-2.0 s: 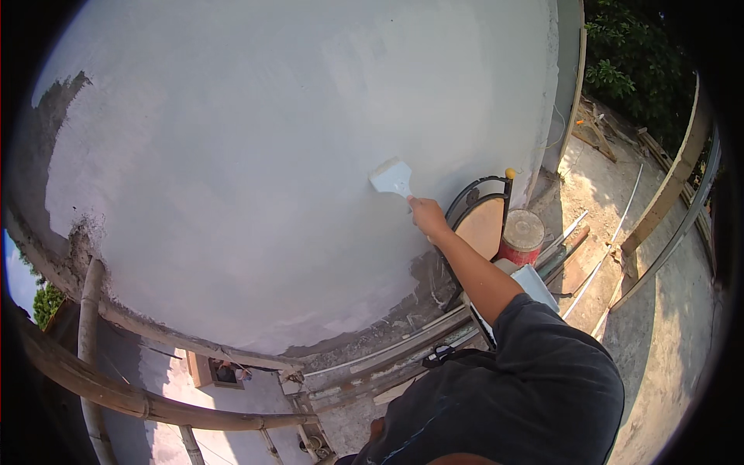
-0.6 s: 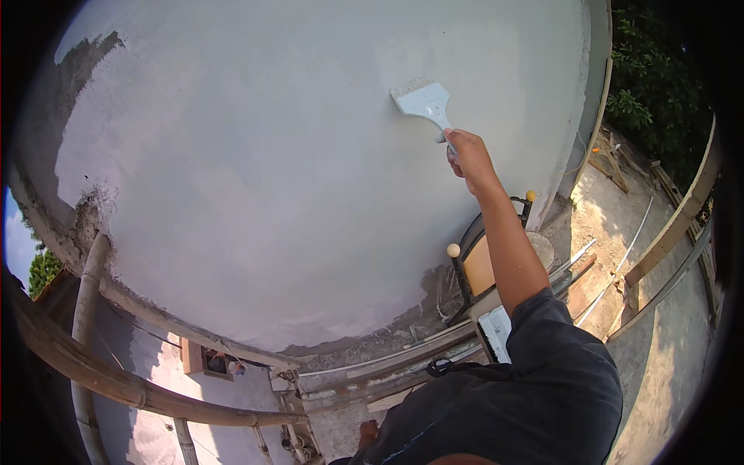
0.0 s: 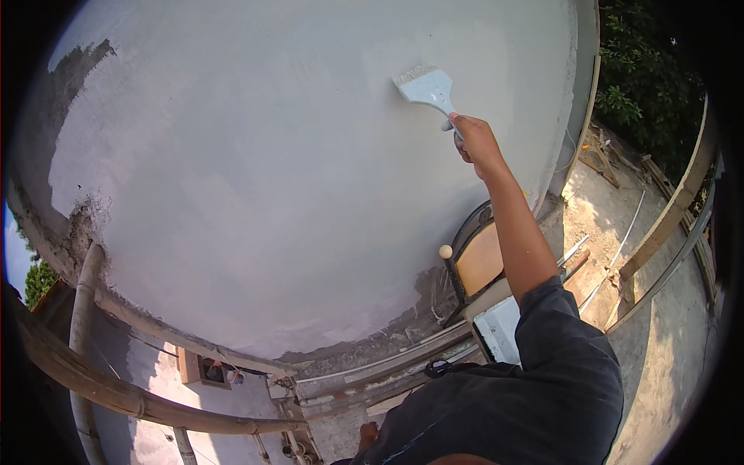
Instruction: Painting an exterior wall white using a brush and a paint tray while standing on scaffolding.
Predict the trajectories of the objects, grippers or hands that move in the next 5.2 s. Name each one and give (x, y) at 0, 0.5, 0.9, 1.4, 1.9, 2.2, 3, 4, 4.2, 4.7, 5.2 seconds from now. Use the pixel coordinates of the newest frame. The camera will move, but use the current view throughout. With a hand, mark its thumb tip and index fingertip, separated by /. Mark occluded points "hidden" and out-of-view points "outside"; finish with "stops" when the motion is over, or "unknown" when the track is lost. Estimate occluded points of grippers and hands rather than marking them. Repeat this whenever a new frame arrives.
wide light-blue paintbrush: (432, 93) (431, 128) (431, 83) (420, 79) (427, 182) (416, 213) (377, 168) (374, 145) (388, 178) (376, 161) (400, 223)
left hand: (383, 429)/(377, 425) (385, 426)/(377, 422) (384, 428)/(377, 423) (384, 433)/(374, 428) (384, 438)/(379, 434) (384, 439)/(375, 434) (382, 452)/(376, 450) (390, 453)/(387, 451) (392, 451)/(387, 450) (388, 451)/(383, 451) (393, 460)/(388, 460)
right hand: (455, 114)/(446, 129) (452, 140)/(446, 156) (450, 107)/(442, 123) (444, 104)/(437, 122) (441, 198)/(438, 211) (426, 222)/(426, 230) (390, 190)/(384, 203) (392, 167)/(384, 177) (400, 200)/(394, 210) (393, 183)/(386, 191) (412, 238)/(408, 246)

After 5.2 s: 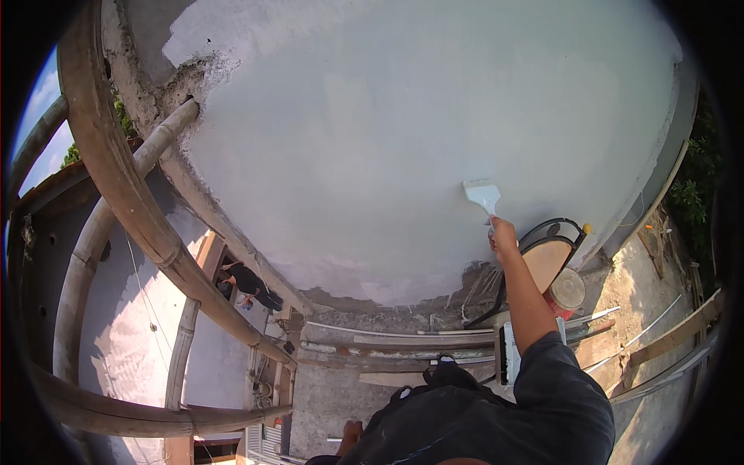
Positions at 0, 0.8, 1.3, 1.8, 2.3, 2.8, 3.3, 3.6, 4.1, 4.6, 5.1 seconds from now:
wide light-blue paintbrush: (486, 199) (534, 328) (541, 362) (520, 348) (518, 350) (520, 351) (528, 354) (544, 344) (519, 298) (456, 262) (457, 236)
left hand: (365, 430)/(360, 428) (373, 410)/(369, 410) (468, 388)/(464, 385) (499, 378)/(491, 372) (501, 376)/(494, 370) (499, 376)/(493, 369) (449, 393)/(438, 381) (383, 413)/(372, 398) (346, 415)/(337, 410) (346, 420)/(343, 419) (358, 389)/(356, 391)
right hand: (491, 216)/(484, 223) (538, 345)/(533, 347) (547, 373)/(546, 373) (530, 349)/(531, 351) (527, 350)/(528, 353) (526, 352)/(526, 354) (535, 366)/(532, 369) (545, 362)/(540, 365) (518, 323)/(512, 325) (464, 284)/(460, 285) (457, 252)/(453, 258)

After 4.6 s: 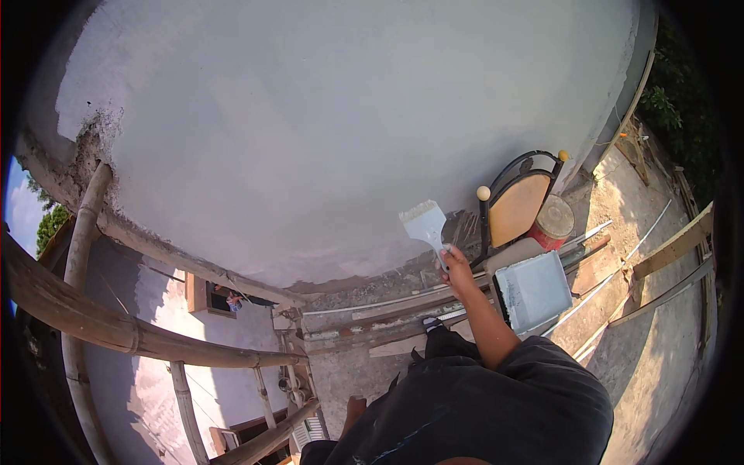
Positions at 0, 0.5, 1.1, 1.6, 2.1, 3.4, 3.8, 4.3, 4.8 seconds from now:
wide light-blue paintbrush: (429, 229) (425, 196) (425, 199) (434, 177) (435, 217) (411, 210) (417, 200) (401, 165) (423, 216)
left hand: (367, 404)/(364, 403) (368, 374)/(367, 376) (376, 378)/(370, 374) (370, 375)/(365, 372) (377, 382)/(367, 379) (367, 377)/(361, 381) (370, 381)/(365, 381) (375, 379)/(364, 378) (375, 388)/(373, 383)
right hand: (444, 251)/(439, 252) (429, 214)/(427, 221) (427, 214)/(428, 220) (440, 196)/(437, 206) (434, 229)/(434, 239) (417, 225)/(419, 238) (413, 213)/(415, 225) (413, 185)/(413, 201) (418, 228)/(418, 245)

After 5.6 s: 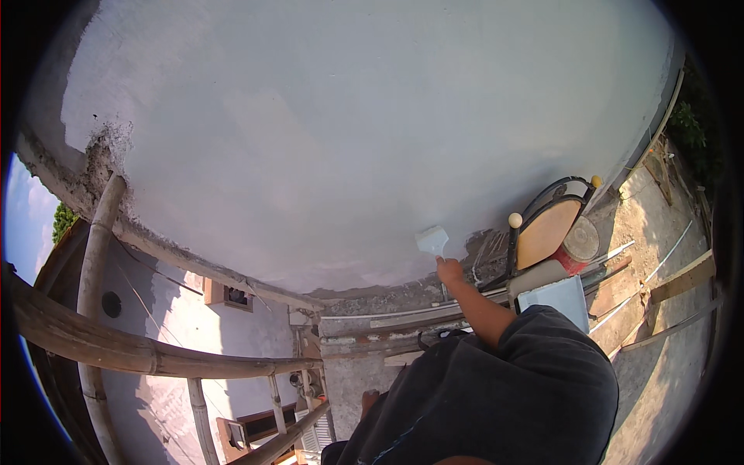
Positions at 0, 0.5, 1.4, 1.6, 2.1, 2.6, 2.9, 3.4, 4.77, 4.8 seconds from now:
wide light-blue paintbrush: (435, 243) (428, 196) (420, 210) (426, 203) (420, 243) (415, 206) (421, 238) (419, 209) (486, 161) (479, 159)
left hand: (376, 389)/(378, 389) (381, 400)/(379, 400) (390, 397)/(389, 399) (388, 398)/(382, 398) (390, 400)/(388, 404) (392, 395)/(386, 396) (388, 393)/(386, 396) (393, 397)/(387, 396) (388, 391)/(384, 393) (387, 391)/(383, 393)
right hand: (437, 253)/(441, 265) (431, 222)/(430, 236) (428, 234)/(426, 246) (427, 226)/(425, 238) (425, 257)/(426, 269) (420, 229)/(418, 240) (426, 254)/(429, 263) (427, 232)/(426, 246) (491, 190)/(485, 203) (489, 188)/(484, 202)

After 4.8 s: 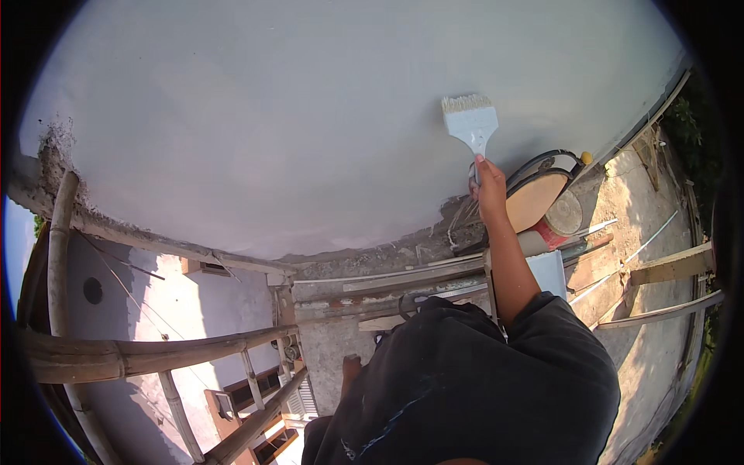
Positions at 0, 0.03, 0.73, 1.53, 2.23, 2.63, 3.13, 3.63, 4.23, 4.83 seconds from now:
wide light-blue paintbrush: (473, 128) (466, 125) (446, 192) (443, 182) (449, 167) (440, 190) (447, 143) (439, 190) (463, 141) (425, 201)
right hand: (476, 160)/(469, 174) (475, 158)/(467, 172) (452, 204)/(452, 215) (449, 200)/(449, 214) (456, 190)/(452, 207) (448, 206)/(444, 215) (456, 169)/(450, 186) (442, 205)/(439, 217) (473, 169)/(466, 186) (428, 215)/(427, 228)

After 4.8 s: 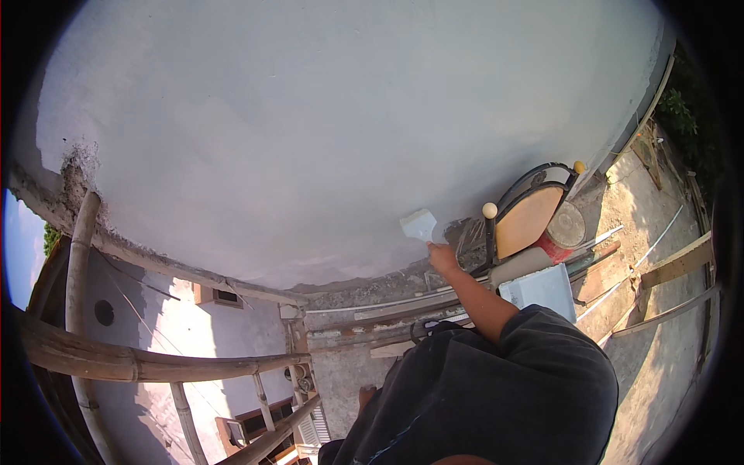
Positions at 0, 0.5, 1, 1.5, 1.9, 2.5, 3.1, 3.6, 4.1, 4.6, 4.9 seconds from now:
wide light-blue paintbrush: (422, 228) (372, 163) (455, 262) (537, 317) (523, 314) (520, 298) (517, 297) (528, 299) (483, 259) (395, 244) (363, 235)
left hand: (375, 387)/(373, 390) (363, 407)/(361, 406) (364, 416)/(364, 414) (378, 384)/(376, 377) (425, 366)/(423, 365) (501, 329)/(492, 325) (505, 328)/(498, 317) (489, 332)/(481, 319) (477, 316)/(476, 312) (395, 277)/(404, 273) (370, 260)/(382, 266)
right hand: (425, 240)/(426, 253) (382, 194)/(379, 213) (464, 282)/(459, 294) (535, 334)/(537, 335) (532, 319)/(534, 320) (529, 298)/(530, 299) (525, 295)/(526, 296) (540, 306)/(540, 310) (490, 288)/(487, 285) (403, 279)/(401, 273) (445, 242)/(448, 227)

